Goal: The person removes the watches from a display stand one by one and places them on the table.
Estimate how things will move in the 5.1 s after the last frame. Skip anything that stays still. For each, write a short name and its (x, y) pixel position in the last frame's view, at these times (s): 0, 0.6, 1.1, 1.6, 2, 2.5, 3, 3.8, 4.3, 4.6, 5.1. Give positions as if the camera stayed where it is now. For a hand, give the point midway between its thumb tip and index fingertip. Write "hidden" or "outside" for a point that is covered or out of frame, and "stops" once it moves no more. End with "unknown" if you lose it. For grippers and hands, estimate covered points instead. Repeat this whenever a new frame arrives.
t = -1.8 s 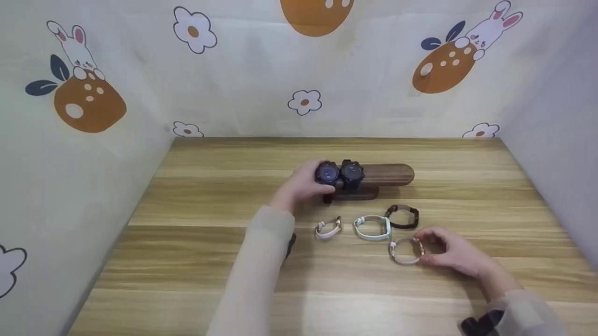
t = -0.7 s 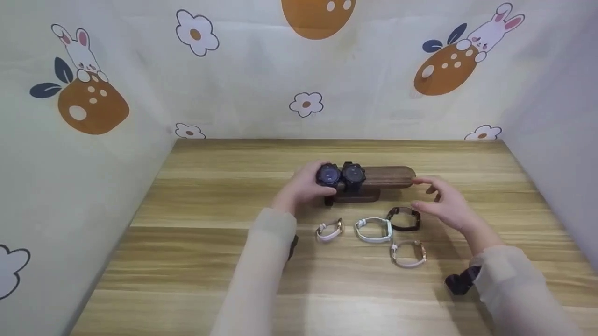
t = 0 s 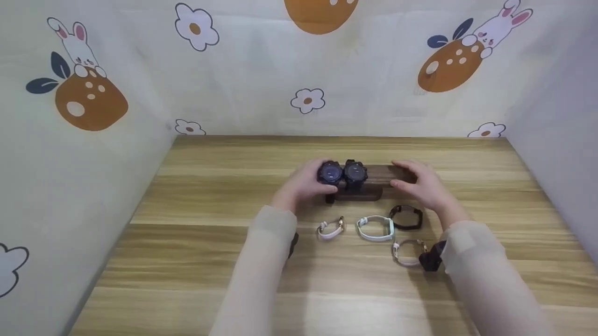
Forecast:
black digital watch with long strap: (332, 173) (330, 174) (330, 173) (324, 174) (318, 174) (305, 176) (308, 188) (351, 234) (370, 247) (371, 249) (371, 256)
left hand: (331, 177) (330, 178) (330, 178) (324, 177) (319, 177) (307, 178) (309, 191) (356, 238) (373, 250) (375, 253) (378, 261)

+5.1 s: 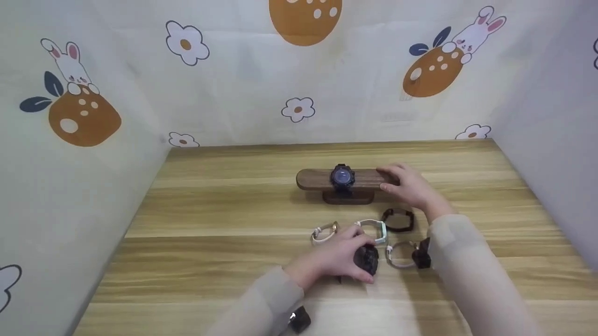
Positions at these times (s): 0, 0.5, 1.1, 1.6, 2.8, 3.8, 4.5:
chunky black sports watch: (342, 177) (342, 177) (342, 177) (342, 177) (342, 177) (334, 177) (313, 177)
left hand: (372, 264) (364, 266) (366, 255) (361, 236) (336, 179) (333, 180) (312, 181)

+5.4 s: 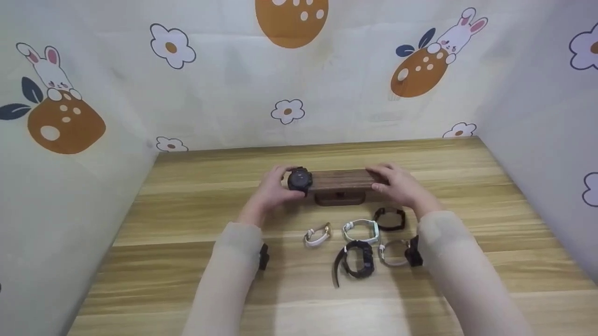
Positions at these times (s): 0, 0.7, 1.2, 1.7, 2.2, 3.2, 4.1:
chunky black sports watch: (300, 180) (286, 182) (280, 192) (288, 211) (296, 229) (310, 259) (316, 262)
left hand: (297, 183) (283, 187) (277, 195) (286, 215) (296, 233) (310, 263) (320, 262)

